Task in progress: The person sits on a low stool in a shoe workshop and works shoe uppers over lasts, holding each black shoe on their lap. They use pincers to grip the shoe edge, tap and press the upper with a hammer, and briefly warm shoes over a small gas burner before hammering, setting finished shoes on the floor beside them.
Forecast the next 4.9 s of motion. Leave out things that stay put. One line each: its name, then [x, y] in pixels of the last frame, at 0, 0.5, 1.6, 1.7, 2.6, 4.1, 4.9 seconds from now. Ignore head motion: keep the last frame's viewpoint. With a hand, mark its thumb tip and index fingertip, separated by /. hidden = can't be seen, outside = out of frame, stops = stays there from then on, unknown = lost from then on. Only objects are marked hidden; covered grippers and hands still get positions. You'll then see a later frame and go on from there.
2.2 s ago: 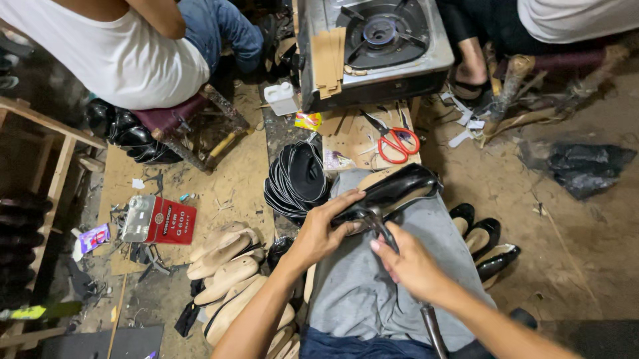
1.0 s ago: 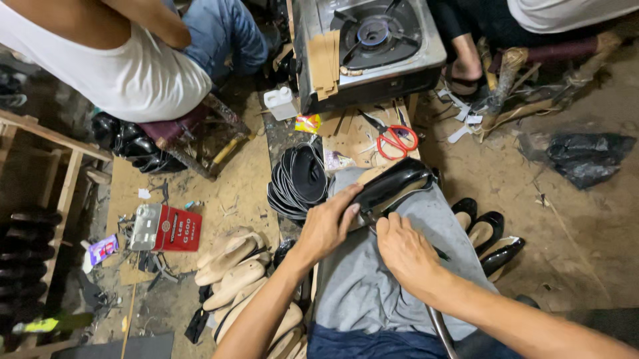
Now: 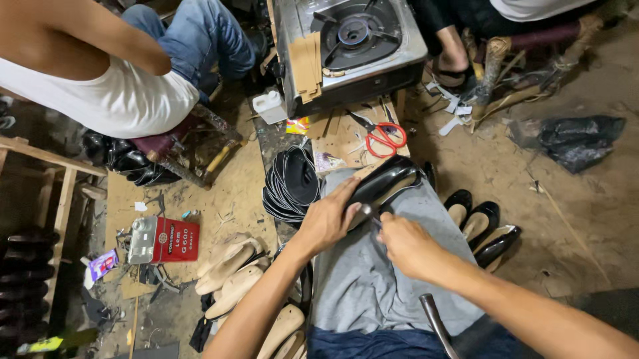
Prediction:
black shoe on a wooden last: [378, 187] [382, 186] [380, 182] [382, 181] [383, 181] [390, 198] [389, 197]
black-handled metal pincers: [380, 224] [387, 216] [394, 206] [397, 206] [392, 318] stops
hammer with long metal head and black handle: [440, 331] [440, 331] [440, 331] [440, 331] [440, 331] [405, 219] [424, 224]
left hand: [359, 206]/[357, 176] [361, 209]/[364, 178] [372, 192]/[370, 165] [373, 193]/[372, 164] [381, 190]/[371, 166] [364, 223]/[363, 206] [363, 224]/[360, 205]
right hand: [381, 235]/[391, 232] [390, 229]/[400, 224] [408, 219]/[407, 210] [403, 219]/[404, 210] [463, 315]/[448, 285] [407, 237]/[412, 226] [404, 239]/[410, 226]

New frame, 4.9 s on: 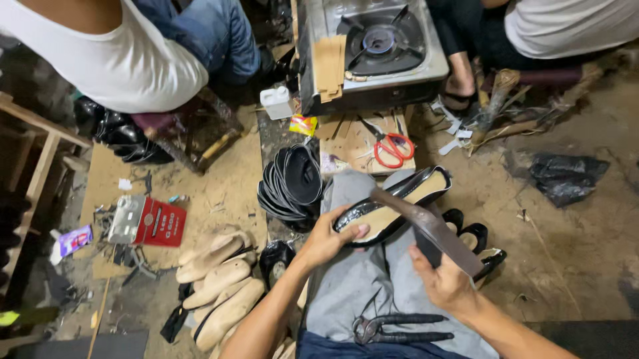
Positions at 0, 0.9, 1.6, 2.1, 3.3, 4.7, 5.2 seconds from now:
black shoe on a wooden last: [392, 206] [384, 210] [391, 206] [400, 213] [371, 208] [398, 158] [418, 18]
hammer with long metal head and black handle: [431, 235] [455, 191] [383, 239] [417, 307] stops
left hand: [364, 229]/[362, 211] [361, 228]/[361, 212] [361, 233]/[361, 214] [346, 236]/[361, 201] [329, 187]/[398, 193] [367, 173]/[350, 148] [363, 207]/[369, 195]
right hand: [405, 248]/[411, 237] [447, 214]/[455, 204] [382, 255]/[392, 241] [493, 258]/[484, 246] [437, 261]/[424, 252] [433, 155]/[388, 156] [400, 23]/[426, 12]

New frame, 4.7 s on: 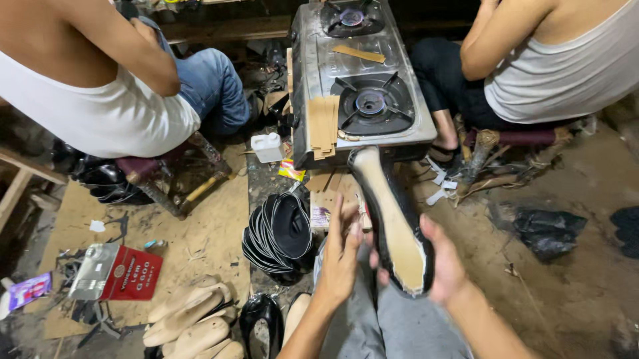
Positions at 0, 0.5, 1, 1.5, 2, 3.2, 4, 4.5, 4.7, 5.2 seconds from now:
black shoe on a wooden last: [392, 221] [407, 83] [385, 81] [403, 95] [385, 84] [378, 271] [386, 287] [364, 278] [362, 277] [361, 285]
left hand: [361, 234]/[343, 206] [354, 264]/[361, 252] [358, 266]/[366, 255] [360, 266]/[368, 254] [360, 265]/[369, 255] [387, 249]/[352, 194] [403, 298]/[408, 234] [406, 288]/[415, 263] [404, 291]/[414, 260] [406, 297]/[416, 273]
right hand: [428, 221]/[382, 218] [390, 87]/[413, 78] [397, 104]/[392, 55] [391, 81]/[400, 92] [405, 112]/[391, 62] [406, 258]/[395, 230] [423, 273]/[410, 229] [435, 252]/[411, 243] [432, 253]/[410, 244] [424, 261]/[398, 253]

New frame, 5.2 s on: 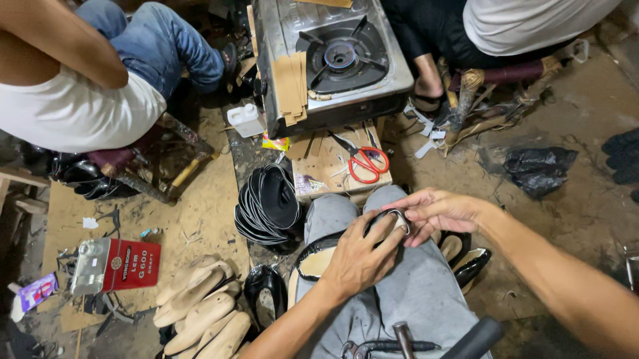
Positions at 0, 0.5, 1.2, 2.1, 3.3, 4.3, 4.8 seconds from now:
black shoe on a wooden last: [349, 246] [355, 248] [357, 245] [381, 256] [369, 259] stops
black-handled metal pincers: [385, 349] [385, 349] [385, 349] [385, 349] [423, 274] [416, 233] [421, 237]
left hand: [394, 252]/[401, 228] [397, 251]/[385, 216] [398, 250]/[381, 211] [388, 275]/[404, 224] [384, 214]/[396, 191] [387, 219]/[394, 193] [388, 219]/[399, 196]
right hand: [410, 215]/[385, 210] [406, 224]/[386, 213] [400, 240]/[395, 209] [413, 262]/[421, 230] [420, 303]/[414, 285] [432, 256]/[427, 242] [424, 254]/[427, 244]

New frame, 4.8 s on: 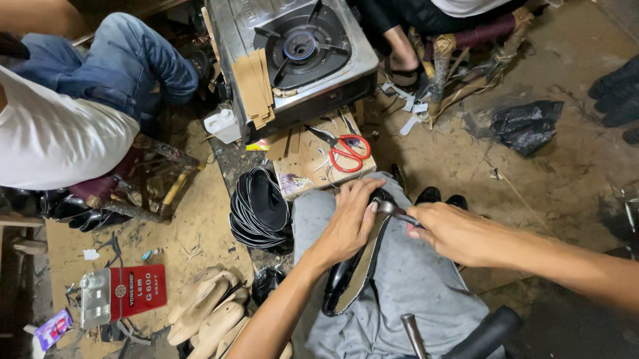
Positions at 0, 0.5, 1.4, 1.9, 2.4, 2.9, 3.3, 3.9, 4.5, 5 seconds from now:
black shoe on a wooden last: [357, 253] [356, 255] [355, 258] [355, 255] [353, 257] [353, 258] [354, 256] [354, 256] [361, 250] [368, 214]
black-handled metal pincers: [409, 219] [420, 222] [407, 336] [394, 353] stops
hammer with long metal head and black handle: [469, 345] [469, 345] [469, 345] outside [426, 240] [436, 266] [455, 286] [456, 271] [451, 292] [420, 248]
left hand: [374, 207]/[382, 181] [376, 206]/[381, 188] [375, 208]/[374, 191] [379, 248]/[371, 198] [377, 247]/[366, 199] [379, 244]/[367, 200] [376, 242]/[364, 197] [376, 242]/[364, 198] [383, 252]/[373, 198] [377, 240]/[382, 184]
right hand: [417, 235]/[418, 224] [413, 234]/[421, 231] [419, 353]/[406, 330] [515, 348]/[491, 325] [414, 237]/[425, 239] [414, 250]/[423, 228] [417, 256]/[423, 232] [421, 243]/[423, 229] [439, 274]/[442, 255] [422, 236]/[437, 216]

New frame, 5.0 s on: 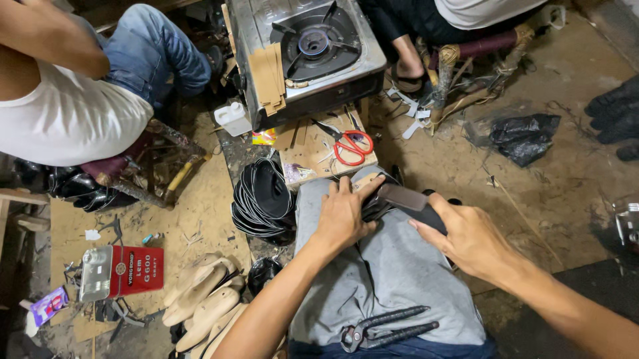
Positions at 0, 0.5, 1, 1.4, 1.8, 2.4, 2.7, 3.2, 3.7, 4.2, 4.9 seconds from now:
black shoe on a wooden last: [367, 204] [365, 202] [342, 200] [356, 222] [352, 201] [348, 226] [350, 231] [331, 239] [328, 244] [339, 241] [342, 247]
black-handled metal pincers: [383, 329] [383, 329] [383, 329] [373, 332] [376, 325] [389, 215] [375, 206] [378, 261] [365, 264] [354, 263] [350, 276]
hammer with long metal head and black handle: [413, 203] [450, 190] [414, 327] stops
left hand: [374, 229]/[382, 176] [373, 224]/[374, 172] [354, 215]/[327, 161] [348, 235]/[348, 188] [367, 217]/[318, 160] [326, 180]/[338, 188] [321, 185]/[340, 201] [298, 197]/[320, 215] [295, 212]/[318, 229] [319, 247]/[329, 230] [327, 258]/[330, 236]
right hand: [417, 225]/[432, 207] [442, 218]/[449, 216] [454, 295]/[461, 286] [392, 337]/[384, 315] [379, 333]/[371, 316] [358, 239]/[380, 211] [334, 238]/[368, 201] [379, 277]/[382, 275] [365, 286]/[356, 282] [358, 283]/[360, 275] [350, 289]/[359, 281]

